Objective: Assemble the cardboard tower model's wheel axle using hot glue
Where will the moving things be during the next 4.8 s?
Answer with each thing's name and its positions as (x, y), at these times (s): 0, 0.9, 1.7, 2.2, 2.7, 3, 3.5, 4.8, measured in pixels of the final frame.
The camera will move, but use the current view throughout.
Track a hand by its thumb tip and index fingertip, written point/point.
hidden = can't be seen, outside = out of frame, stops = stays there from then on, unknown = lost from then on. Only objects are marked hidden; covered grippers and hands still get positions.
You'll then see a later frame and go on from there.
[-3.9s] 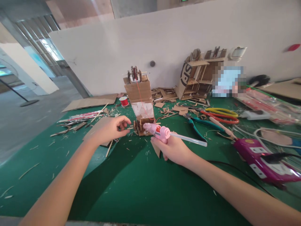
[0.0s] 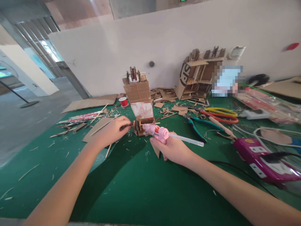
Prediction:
pink hot glue gun: (157, 132) (157, 131) (158, 131) (158, 131) (160, 131) (161, 132) (186, 106) (166, 104)
left hand: (130, 127)/(131, 129) (131, 127)/(132, 128) (131, 125)/(131, 129) (131, 124)/(132, 129) (131, 123)/(130, 130) (131, 122)/(132, 128) (128, 121)/(124, 125) (138, 127)/(135, 113)
right hand: (152, 139)/(159, 150) (152, 139)/(160, 151) (152, 139)/(159, 150) (153, 139)/(158, 149) (155, 138)/(158, 147) (157, 139)/(163, 150) (176, 116)/(176, 115) (170, 114)/(167, 109)

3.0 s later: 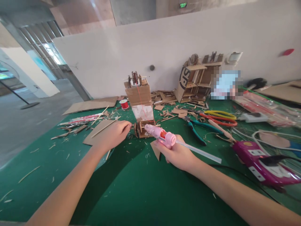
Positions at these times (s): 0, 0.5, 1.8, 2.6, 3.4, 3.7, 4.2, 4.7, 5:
pink hot glue gun: (162, 135) (184, 112) (164, 109) stops
left hand: (131, 125)/(132, 130) (129, 123)/(125, 128) (138, 129)/(136, 115) (135, 126)/(134, 119) (136, 129)/(136, 121) (135, 129)/(135, 120) (132, 123)/(135, 117) (115, 97)/(120, 96) (108, 83)/(107, 86)
right hand: (157, 142)/(163, 152) (175, 118)/(175, 118) (170, 116)/(167, 112) (155, 120)/(153, 118) (155, 120)/(155, 122) (163, 111)/(161, 113) (147, 127)/(143, 129) (141, 153)/(133, 149) (144, 162)/(138, 157)

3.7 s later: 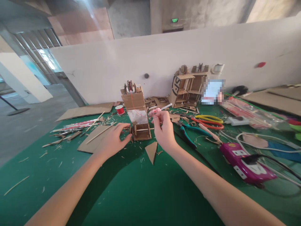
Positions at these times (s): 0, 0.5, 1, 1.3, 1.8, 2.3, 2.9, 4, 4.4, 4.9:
triangular cardboard scrap: (151, 151) (151, 151) (151, 151) (151, 151) (153, 139) (155, 131) (163, 130) (162, 125) (163, 127) (160, 125)
left hand: (130, 134)/(130, 126) (127, 128)/(129, 123) (111, 105)/(115, 104) (104, 92)/(103, 94) (118, 103)/(117, 104) (122, 117)/(120, 114) (135, 115)/(135, 109) (121, 123)/(119, 112) (113, 123)/(115, 120) (116, 124)/(119, 122)
right hand: (155, 117)/(154, 119) (140, 132)/(137, 134) (135, 158)/(127, 154) (138, 166)/(132, 162) (148, 155)/(150, 149) (161, 142)/(152, 137) (165, 132)/(163, 126) (164, 129)/(161, 121) (166, 126)/(158, 128) (162, 123)/(158, 129)

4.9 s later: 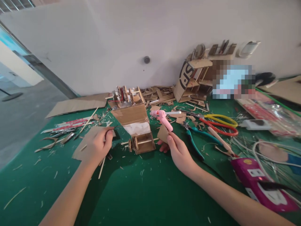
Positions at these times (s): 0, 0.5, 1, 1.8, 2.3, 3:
thin wooden stick: (84, 148) (84, 148) (93, 141) (106, 132) (109, 134) hidden
left hand: (110, 133)/(113, 129) (117, 137)/(119, 136) (111, 132)/(112, 126) (110, 137)/(111, 129) (109, 132)/(111, 129) (113, 134)/(116, 128)
right hand: (167, 135)/(160, 140) (170, 139)/(168, 130) (167, 145)/(160, 132) (168, 148)/(163, 133) (170, 146)/(170, 140) (180, 126)/(179, 124)

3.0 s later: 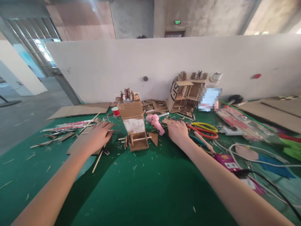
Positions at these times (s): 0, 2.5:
right hand: (171, 128)/(170, 127) (170, 113)/(169, 116)

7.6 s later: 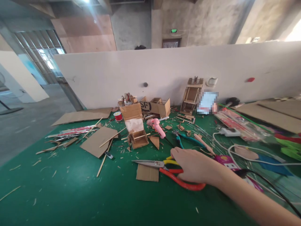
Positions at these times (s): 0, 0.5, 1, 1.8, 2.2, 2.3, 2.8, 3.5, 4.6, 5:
scissors with red and yellow handles: (170, 168) (168, 170) (168, 170) (167, 171) (167, 172) (167, 172) (166, 171) (167, 151) (171, 142) (178, 139)
small rectangular cardboard piece: (148, 173) (148, 173) (151, 176) (149, 180) (148, 179) (148, 179) (145, 173) (129, 124) (154, 112) (166, 106)
cardboard tower with SF logo: (155, 107) (155, 107) (160, 102) (172, 101) (177, 100) stops
right hand: (182, 176)/(176, 167) (175, 110)/(171, 103) (173, 112)/(170, 108) (168, 124)/(168, 120) (181, 126)/(178, 126) (185, 130)/(184, 130) (184, 179)/(173, 169) (165, 162)/(177, 163) (167, 149)/(174, 156) (173, 145)/(177, 152)

